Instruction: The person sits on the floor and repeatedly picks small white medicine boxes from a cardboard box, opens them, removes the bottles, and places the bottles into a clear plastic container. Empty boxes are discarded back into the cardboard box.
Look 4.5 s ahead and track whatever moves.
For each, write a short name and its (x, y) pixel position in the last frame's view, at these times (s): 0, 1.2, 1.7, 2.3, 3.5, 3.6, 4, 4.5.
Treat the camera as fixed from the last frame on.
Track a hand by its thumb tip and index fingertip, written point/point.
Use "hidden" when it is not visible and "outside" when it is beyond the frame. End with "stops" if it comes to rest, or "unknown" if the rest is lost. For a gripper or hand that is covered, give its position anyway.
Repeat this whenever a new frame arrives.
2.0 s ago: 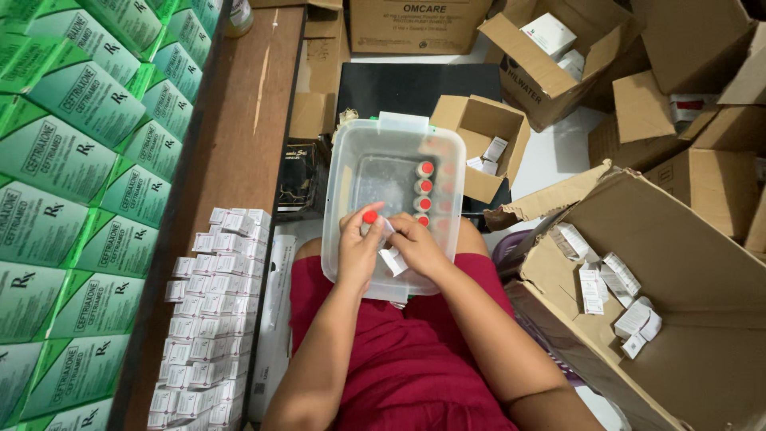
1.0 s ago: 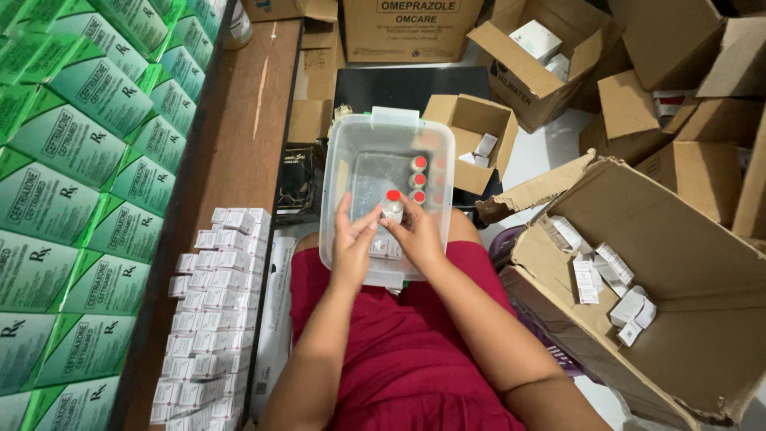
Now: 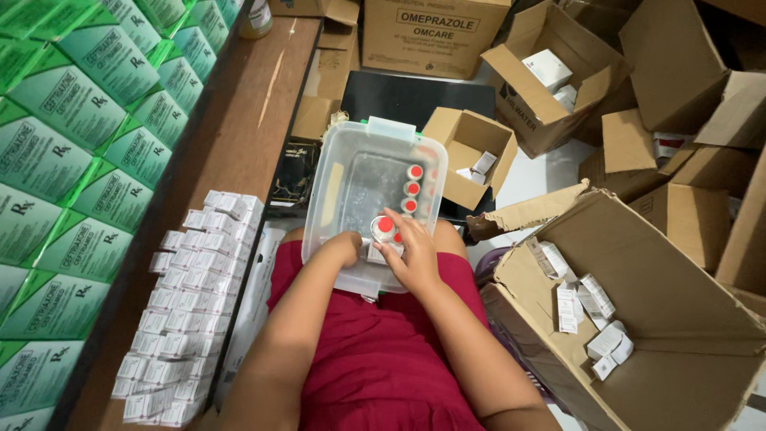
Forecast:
glass vial with red cap: (383, 229) (390, 229) (390, 228) (406, 217) (376, 234) (379, 230) (387, 225) (381, 228)
small white medicine box: (375, 253) (359, 240) (358, 235) (361, 240) (365, 250) (363, 247) (370, 240) (365, 239)
left hand: (352, 255)/(356, 250) (353, 236)/(347, 228) (354, 234)/(358, 224) (380, 255)/(365, 227) (380, 264)/(364, 216) (381, 258)/(356, 210) (386, 263)/(361, 219) (382, 249)/(368, 224)
right hand: (376, 245)/(387, 210) (382, 247)/(390, 213) (394, 241)/(388, 213) (410, 225)/(408, 203) (378, 253)/(386, 226) (380, 249)/(387, 224) (382, 241)/(389, 229) (375, 245)/(387, 217)

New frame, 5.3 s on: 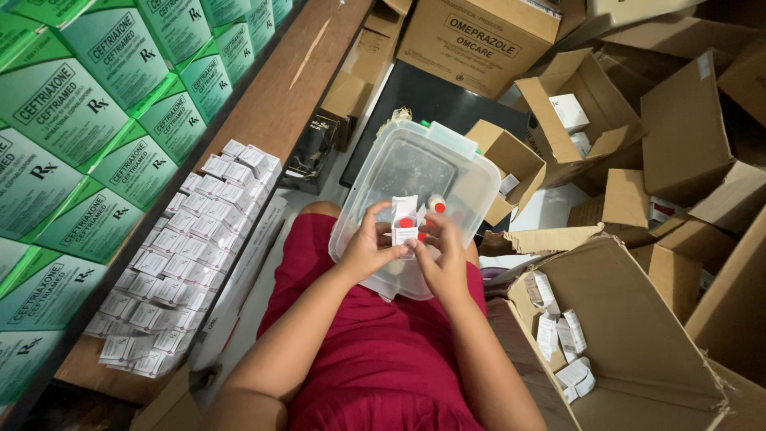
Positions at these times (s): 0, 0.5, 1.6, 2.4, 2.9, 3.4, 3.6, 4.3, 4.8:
clear plastic container: (414, 206) (414, 206) (411, 201) (426, 191) (423, 190) (426, 199) (425, 196) (428, 193) (397, 194)
left hand: (405, 249)/(389, 205) (414, 258)/(412, 226) (411, 245)/(408, 213) (170, 218)/(153, 203) (151, 199)/(138, 194) (234, 237)/(210, 223) (338, 253)/(330, 239) (472, 205)/(475, 192) (446, 244)/(444, 234)
right hand: (411, 240)/(428, 212) (420, 241)/(418, 226) (456, 203)/(475, 176) (471, 195)/(485, 168) (465, 192)/(474, 174) (476, 200)/(480, 177) (473, 205)/(477, 175) (483, 195)/(494, 172) (585, 340)/(591, 339)

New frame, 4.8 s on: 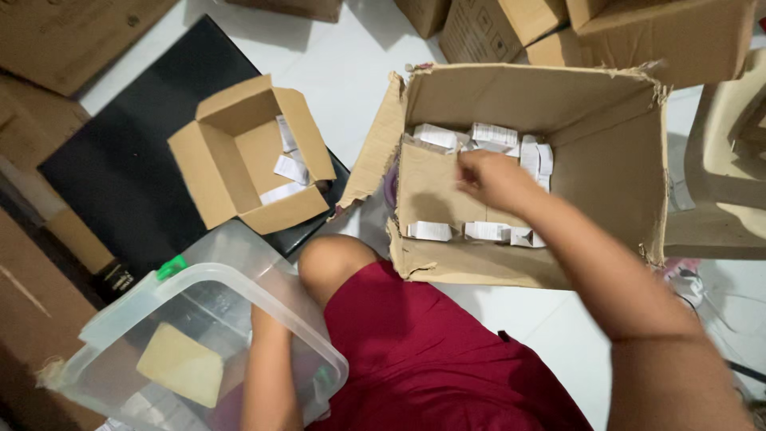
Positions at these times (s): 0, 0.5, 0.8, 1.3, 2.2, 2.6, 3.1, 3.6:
clear plastic container: (203, 341) (197, 348) (208, 357) stops
small white medicine boxes with open flaps: (486, 231) (473, 222) (454, 190) (230, 390) outside outside outside (177, 405)
left hand: (296, 287)/(284, 278) (291, 290)/(275, 272) (288, 311)/(269, 284) (263, 422)/(211, 427) (188, 422)/(197, 388) (195, 423)/(205, 391) outside/(195, 394) (225, 396)/(151, 395)
right hand: (463, 191)/(466, 181) (469, 223)/(458, 211) (457, 194)/(458, 178) (245, 389)/(234, 347) outside outside outside (241, 418)/(231, 417)

